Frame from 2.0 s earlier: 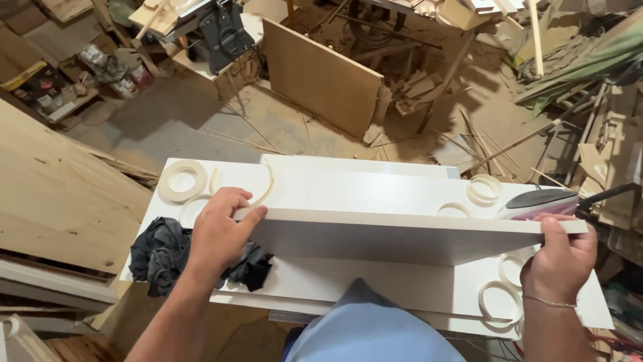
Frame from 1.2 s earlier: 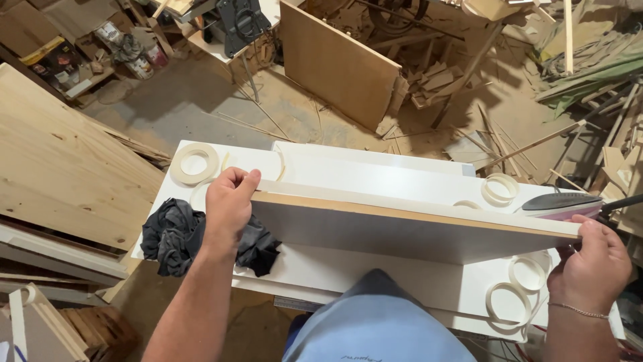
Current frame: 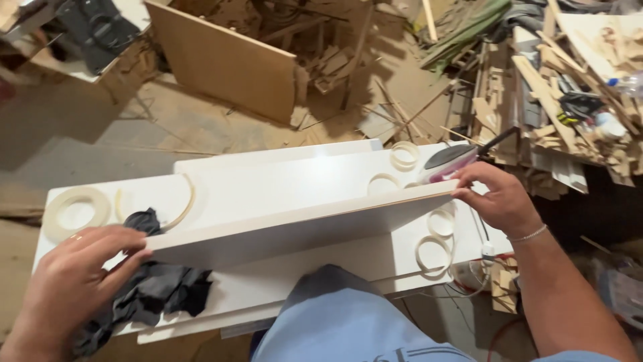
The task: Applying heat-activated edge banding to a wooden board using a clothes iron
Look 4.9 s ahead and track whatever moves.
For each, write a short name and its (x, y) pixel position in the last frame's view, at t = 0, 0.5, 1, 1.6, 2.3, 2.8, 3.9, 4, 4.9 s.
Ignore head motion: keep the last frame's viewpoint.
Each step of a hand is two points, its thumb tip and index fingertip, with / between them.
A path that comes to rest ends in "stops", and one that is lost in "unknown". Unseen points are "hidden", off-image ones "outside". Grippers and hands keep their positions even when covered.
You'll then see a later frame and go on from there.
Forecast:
white laminated board: (306, 231) (311, 233) (314, 231) (304, 228) (307, 223) (334, 224) (326, 223) (314, 221) (286, 244)
long edge banding strip: (306, 212) (317, 213) (323, 209) (311, 208) (307, 202) (325, 206) (319, 203) (312, 204) (301, 215)
left hand: (145, 253)/(141, 247) (139, 259)/(130, 254) (139, 255)/(137, 254) (141, 241)/(152, 236) (306, 221)/(298, 200) (309, 224)/(300, 205) (310, 230)/(300, 204) (305, 230)/(300, 205) (183, 245)/(171, 232)
right hand: (453, 192)/(459, 187) (456, 194)/(439, 184) (452, 180)/(437, 173) (368, 223)/(380, 193) (307, 242)/(311, 199) (417, 209)/(437, 177) (346, 222)/(358, 193) (315, 230)/(323, 201) (316, 234)/(322, 204)

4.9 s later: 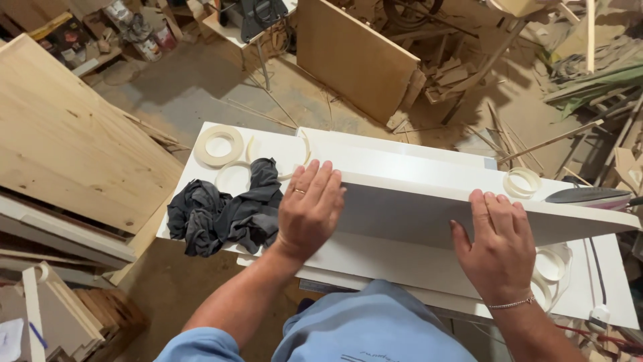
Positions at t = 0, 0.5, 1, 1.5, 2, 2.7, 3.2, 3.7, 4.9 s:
white laminated board: (432, 216) (430, 217) (411, 211) (409, 210) (416, 212) (439, 213) (445, 214) (438, 208) (437, 217)
long edge banding strip: (457, 194) (450, 194) (427, 190) (421, 183) (433, 187) (455, 195) (452, 187) (446, 187) (452, 182)
dark grey cloth: (253, 211) (253, 211) (253, 211) (263, 212) (275, 203) (295, 67) (431, 117) (426, 156) (392, 142)
left hand: (343, 187)/(339, 172) (371, 194)/(368, 181) (254, 173)/(251, 162) (290, 253)/(284, 232) (272, 184)/(272, 179) outside (465, 81)/(453, 93) (457, 134)/(451, 144) (464, 151)/(456, 146)
right hand: (456, 218)/(474, 192) (453, 220)/(474, 192) (452, 222)/(476, 195) (463, 217)/(484, 188) (454, 216)/(478, 189) (457, 218)/(472, 193) (453, 217)/(473, 187) (463, 202)/(481, 168) (526, 199)/(505, 172)

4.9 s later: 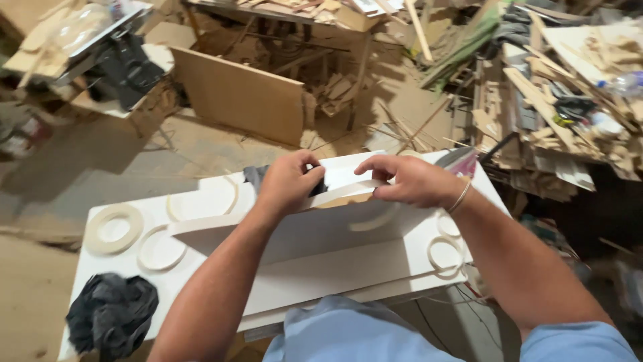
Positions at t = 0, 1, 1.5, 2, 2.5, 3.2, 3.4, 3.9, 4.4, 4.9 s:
white laminated board: (327, 231) (339, 224) (321, 229) (324, 230) (320, 230) (322, 226) (322, 226) (327, 218) stops
dark grey cloth: (266, 179) (312, 185) (311, 183) (324, 170) (333, 167) (378, 136) (383, 141) (379, 165) (379, 175) (379, 182)
left hand: (325, 168)/(321, 165) (321, 171)/(318, 171) (320, 163)/(320, 163) (322, 178)/(319, 177) (291, 157)/(296, 157) (301, 164)/(304, 159) (294, 158)/(299, 154) (317, 170)/(321, 171) (321, 179)/(314, 184) (322, 184)/(322, 183)
right hand: (379, 193)/(360, 175) (451, 182)/(462, 168) (359, 178)/(363, 161) (323, 144)/(324, 146) (366, 156)/(362, 142) (441, 73)/(433, 73) (443, 74)/(443, 90) (454, 171)/(440, 158) (451, 184)/(450, 179) (461, 190)/(455, 184)

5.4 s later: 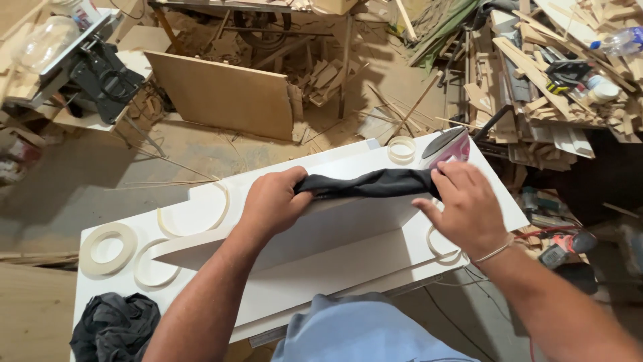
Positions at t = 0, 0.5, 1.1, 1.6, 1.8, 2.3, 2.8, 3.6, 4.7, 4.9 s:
white laminated board: (320, 223) (313, 230) (312, 233) (321, 263) (322, 258) (325, 245) (322, 234) (320, 244) (320, 241) (322, 236)
dark grey cloth: (367, 184) (339, 182) (310, 192) (269, 245) (308, 246) (318, 232) (323, 226) (331, 227) (315, 230) (316, 225)
left hand: (307, 193)/(304, 192) (250, 181)/(254, 180) (204, 186)/(190, 170) (146, 357)/(151, 295) (175, 289)/(162, 270) (196, 251)/(191, 250) (193, 251)/(188, 243) (172, 261)/(167, 245) (167, 259)/(161, 249) (172, 255)/(163, 247)
right hand: (411, 200)/(431, 172) (405, 196)/(425, 169) (425, 182)/(422, 169) (428, 189)/(425, 173) (432, 186)/(426, 171) (472, 183)/(455, 169) (465, 168)/(459, 168) (449, 182)/(434, 167) (453, 189)/(449, 180) (452, 193)/(453, 182)

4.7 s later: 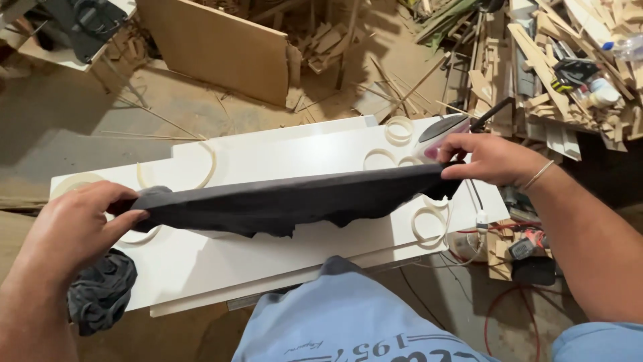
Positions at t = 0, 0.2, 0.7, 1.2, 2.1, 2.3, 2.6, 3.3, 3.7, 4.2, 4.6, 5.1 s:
white laminated board: (306, 213) (308, 208) (310, 206) (299, 199) (311, 200) (313, 199) (315, 197) (313, 197) (303, 199) (315, 207) stops
dark grey cloth: (301, 201) (303, 196) (285, 193) (287, 192) (295, 192) (300, 192) (298, 190) (297, 189) (291, 191) (312, 196) stops
left hand: (140, 215)/(133, 204) (145, 212)/(135, 202) (350, 178)/(347, 169) (364, 174)/(362, 172) (377, 175)/(375, 170) (378, 174)/(375, 173) (380, 172)/(376, 171) (378, 171)/(376, 170) (368, 173)/(356, 174) (228, 195)/(212, 197) (154, 206)/(142, 205) (145, 207)/(141, 201)
right hand: (448, 175)/(446, 165) (446, 179)/(449, 167) (434, 172)/(436, 154) (432, 169)/(440, 158) (477, 151)/(475, 148) (479, 153)/(481, 152) (459, 174)/(455, 168) (463, 156)/(461, 144) (445, 167)/(440, 158) (448, 168)/(448, 160) (457, 167)/(456, 159) (459, 167)/(457, 156)

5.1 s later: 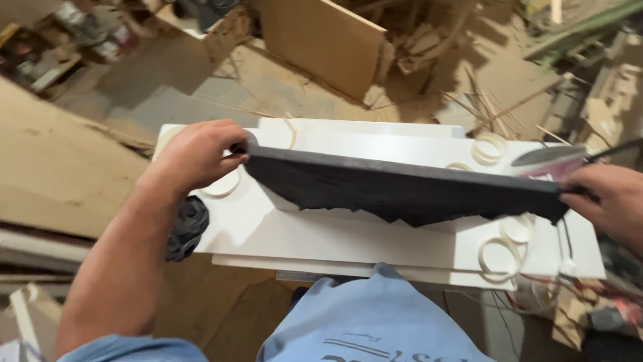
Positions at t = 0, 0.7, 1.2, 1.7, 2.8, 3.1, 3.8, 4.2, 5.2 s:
white laminated board: (387, 199) (375, 191) (368, 187) (368, 186) (434, 172) (429, 170) (431, 175) stops
dark grey cloth: (392, 187) (379, 180) (372, 178) (372, 179) (438, 168) (433, 167) (436, 172) stops
small coil of edge banding: (498, 257) (498, 257) (498, 257) (498, 257) (498, 257) (503, 234) (497, 200) (490, 195) (466, 165)
small coil of edge banding: (516, 228) (516, 228) (516, 228) (516, 228) (518, 224) (512, 228) (493, 201) (485, 201) (461, 168)
small coil of edge banding: hidden hidden hidden hidden (502, 191) (502, 191) (502, 191) (494, 186) (468, 162)
left hand: (242, 159)/(240, 154) (234, 155)/(232, 152) (227, 172)/(220, 170) (243, 174)/(233, 162) (452, 181)/(443, 145) (444, 182)/(437, 148) (451, 185)/(446, 152) stops
right hand: (562, 198)/(563, 185) (564, 192)/(562, 184) (558, 174)/(554, 164) (557, 169)/(556, 162) (509, 241)/(509, 242) (521, 216)/(523, 225) (518, 195)/(515, 199) (511, 195)/(507, 195) (469, 182)/(462, 180)

